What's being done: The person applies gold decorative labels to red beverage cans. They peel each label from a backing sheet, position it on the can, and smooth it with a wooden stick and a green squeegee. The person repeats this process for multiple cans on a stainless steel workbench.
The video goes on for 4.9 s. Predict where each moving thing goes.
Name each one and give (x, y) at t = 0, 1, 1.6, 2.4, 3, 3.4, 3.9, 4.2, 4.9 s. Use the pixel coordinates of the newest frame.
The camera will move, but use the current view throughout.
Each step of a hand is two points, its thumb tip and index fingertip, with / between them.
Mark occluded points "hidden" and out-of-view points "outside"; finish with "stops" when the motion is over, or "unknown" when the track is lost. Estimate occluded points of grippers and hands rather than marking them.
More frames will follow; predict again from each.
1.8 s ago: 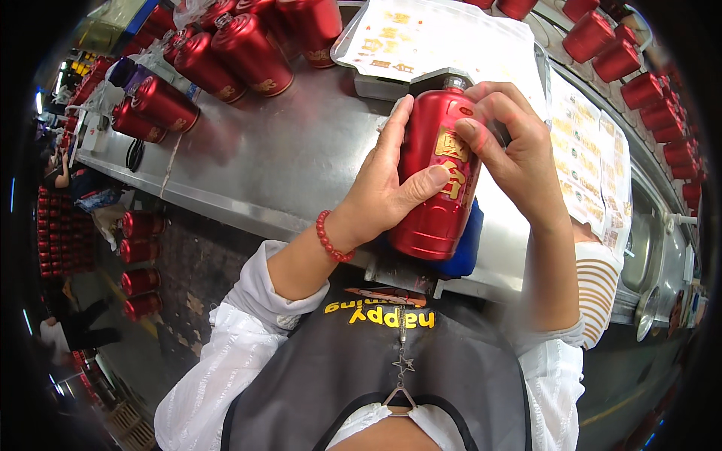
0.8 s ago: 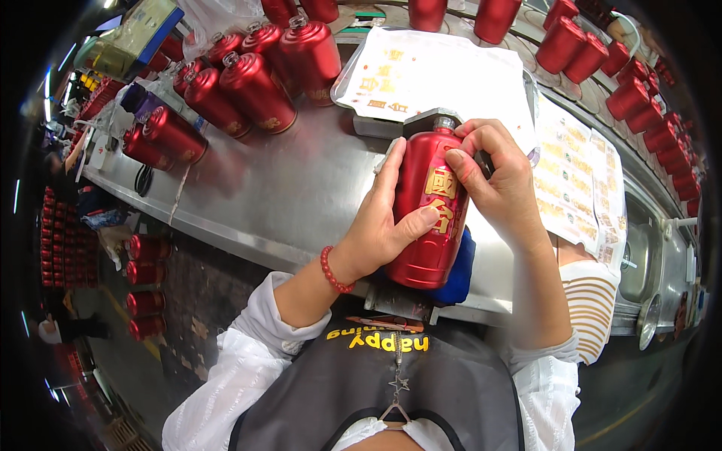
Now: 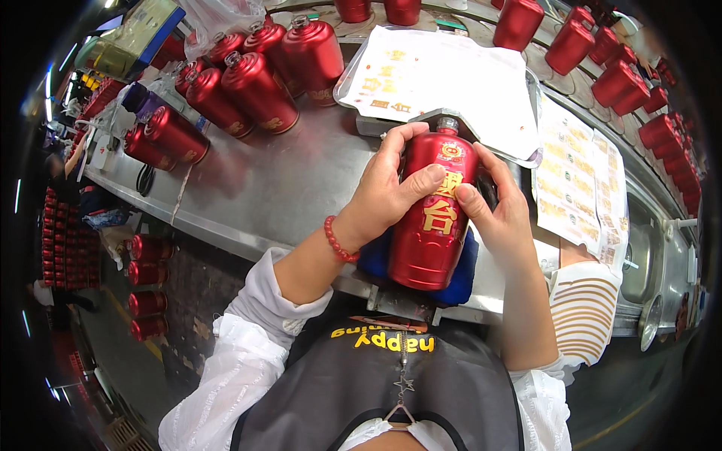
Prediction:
left hand: (438, 169)/(426, 131) (441, 145)/(438, 130) (442, 141)/(438, 133) (445, 147)/(449, 139) (447, 131)/(448, 126) (443, 146)/(436, 136) (444, 150)/(437, 131) (443, 149)/(436, 132) (446, 143)/(438, 131)
right hand: (456, 188)/(474, 150) (453, 195)/(476, 152) (477, 185)/(492, 144) (491, 147)/(483, 139) (502, 177)/(489, 143) (484, 197)/(463, 158) (480, 200)/(461, 158) (484, 195)/(468, 153) (488, 194)/(475, 148)

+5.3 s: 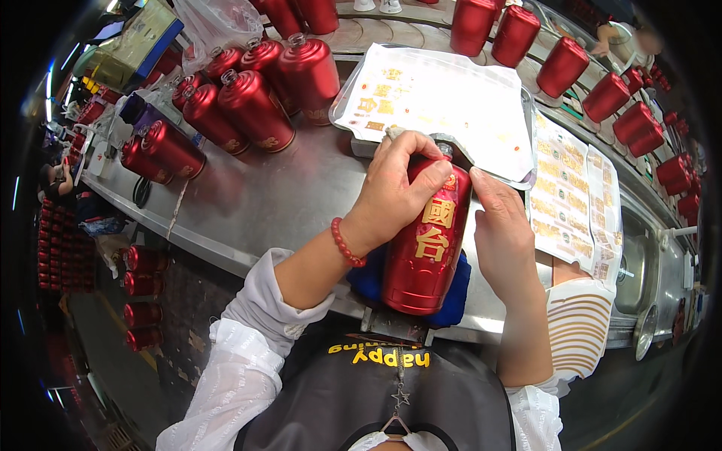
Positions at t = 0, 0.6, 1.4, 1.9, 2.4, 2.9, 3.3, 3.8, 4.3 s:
green squeegee: hidden (460, 171) (465, 233) (447, 274) (439, 277) (473, 281) (519, 285) hidden hidden
wide gold patterned label with green seal: hidden hidden hidden hidden hidden hidden (578, 156) (569, 145) (566, 138)
left hand: (436, 164)/(433, 154) (408, 242)/(420, 203) (415, 318)/(427, 236) (423, 297)/(394, 215) (425, 304)/(394, 216) (401, 316)/(429, 240) (433, 268)/(464, 227) (421, 269)/(445, 229) (418, 266)/(446, 231)
right hand: (487, 217)/(477, 171) (463, 144)/(465, 128) (469, 204)/(473, 193) (450, 258)/(442, 251) (451, 286)/(452, 273) (465, 292)/(475, 275) (526, 271)/(528, 260) (585, 161)/(589, 146) (589, 143)/(594, 144)

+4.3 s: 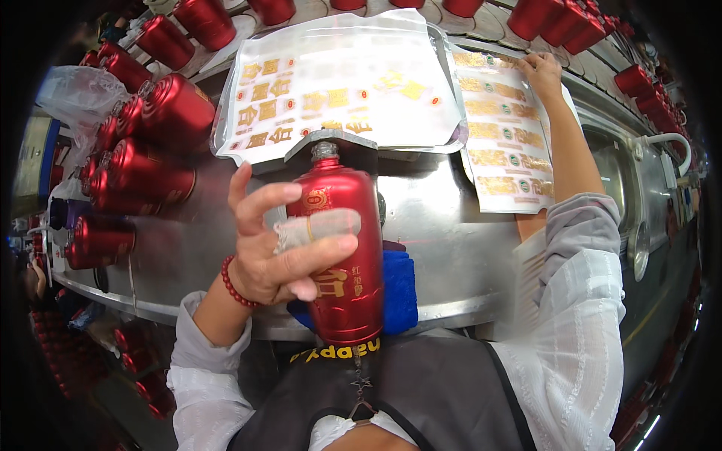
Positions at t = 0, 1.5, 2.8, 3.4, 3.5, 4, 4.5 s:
green squeegee: hidden hidden (441, 207) (431, 253) (421, 258) hidden hidden
wide gold patterned label with green seal: (490, 62) (332, 305) (333, 301) (334, 302) (333, 301) (334, 296) (334, 295)
left hand: (319, 301)/(349, 240) (312, 285)/(310, 285) (317, 286)/(308, 276) (318, 284)/(311, 278) (316, 283)/(309, 279) (311, 277)/(305, 279) (327, 302)/(291, 226)
right hand: (518, 60)/(525, 60) (415, 261)/(432, 268) (435, 227)/(428, 199) (432, 245)/(406, 226) (427, 252)/(406, 226) (379, 269)/(391, 213) (371, 280)/(388, 214)

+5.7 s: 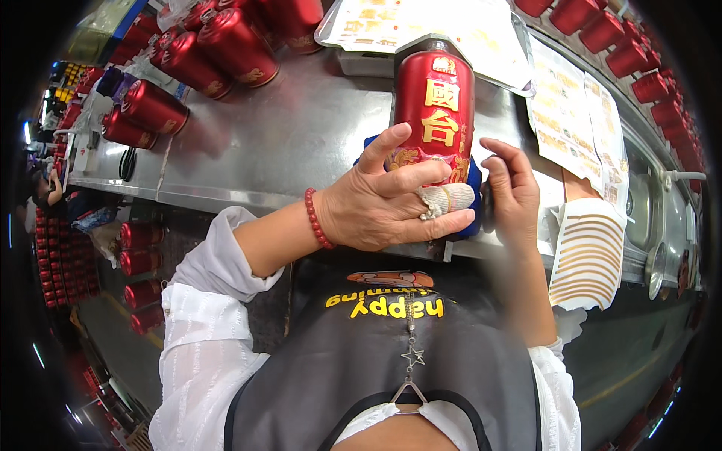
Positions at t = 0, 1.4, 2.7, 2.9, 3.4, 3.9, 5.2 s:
green squeegee: (487, 203) (493, 221) (500, 196) hidden hidden hidden (484, 181)
left hand: (428, 213)/(463, 217) (417, 206)/(399, 147) (434, 203)/(412, 123) (429, 208)/(394, 126) (432, 211)/(382, 120) (433, 211)/(382, 120) (428, 207)/(387, 121)
right hand: (488, 162)/(486, 144) (500, 184)/(502, 172) (497, 184)/(499, 158) (487, 200)/(473, 157) (481, 200)/(464, 162) (481, 197)/(468, 160) (480, 162)/(490, 154)

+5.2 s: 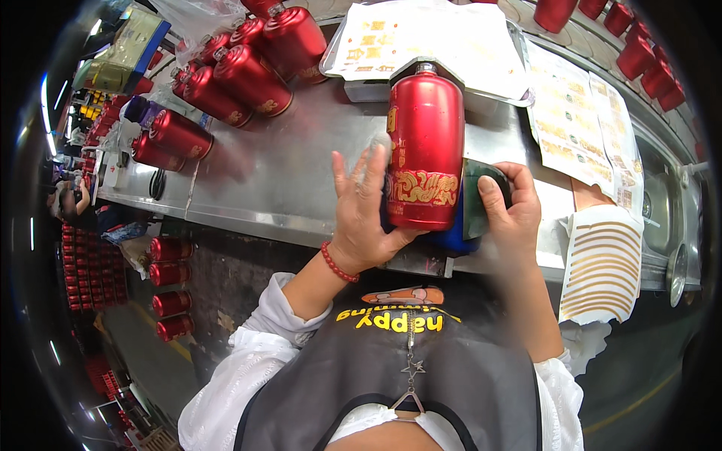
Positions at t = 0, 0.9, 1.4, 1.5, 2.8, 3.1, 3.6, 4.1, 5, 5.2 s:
green squeegee: (483, 197) (498, 181) (488, 193) (485, 195) (482, 203) (482, 203) (481, 204) (481, 206) (433, 186) (416, 183)
left hand: (428, 225)/(381, 147) (424, 226)/(378, 146) (428, 227)/(382, 143) (428, 227)/(383, 143) (383, 186)/(388, 167) (390, 191)/(394, 175) (398, 181)/(392, 176) (386, 186)/(383, 171) (420, 218)/(384, 155) (421, 218)/(383, 157)
right hand: (476, 178)/(488, 169) (483, 171)/(484, 170) (458, 205)/(469, 185) (462, 199)/(474, 180) (488, 188)/(491, 162) (487, 190)/(490, 163) (487, 192)/(491, 166) (485, 194)/(486, 172) (433, 164)/(435, 128) (413, 162)/(416, 129)

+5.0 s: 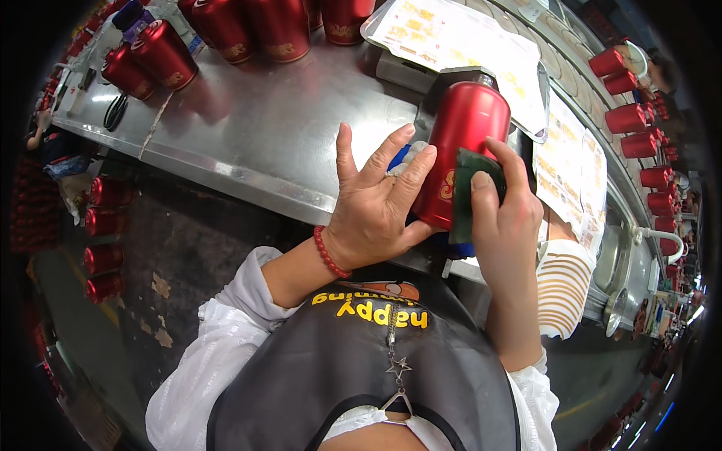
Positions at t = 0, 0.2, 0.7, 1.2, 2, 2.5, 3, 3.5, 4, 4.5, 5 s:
red bottle with gold characters: (463, 151) (461, 150) (464, 153) (467, 156) (469, 158) (457, 152) (475, 164) (465, 155) stops
green squeegee: (474, 194) (455, 185) (488, 214) (491, 219) hidden hidden hidden hidden hidden hidden hidden
wide gold patterned label with green seal: (448, 185) (450, 185) (455, 185) (451, 182) (462, 187) (448, 177) (469, 194) (458, 185) stops
thin gold strip label: hidden hidden hidden hidden (553, 248) (569, 232) (471, 244) (449, 220) stops
left hand: (439, 217)/(434, 147) (440, 217)/(429, 148) (447, 226)/(444, 143) (431, 241)/(466, 218) (421, 211)/(464, 198) (421, 209)/(428, 144) (466, 245)/(459, 222) (427, 213)/(418, 207) (428, 214)/(418, 209) (429, 214)/(419, 209) (397, 216)/(408, 205)
right hand: (483, 174)/(491, 142) (462, 165)/(470, 135) (497, 202)/(502, 175) (499, 211)/(499, 189) (555, 251)/(558, 241) (572, 243)/(573, 243) (477, 251)/(487, 247) (465, 230)/(477, 232) stops

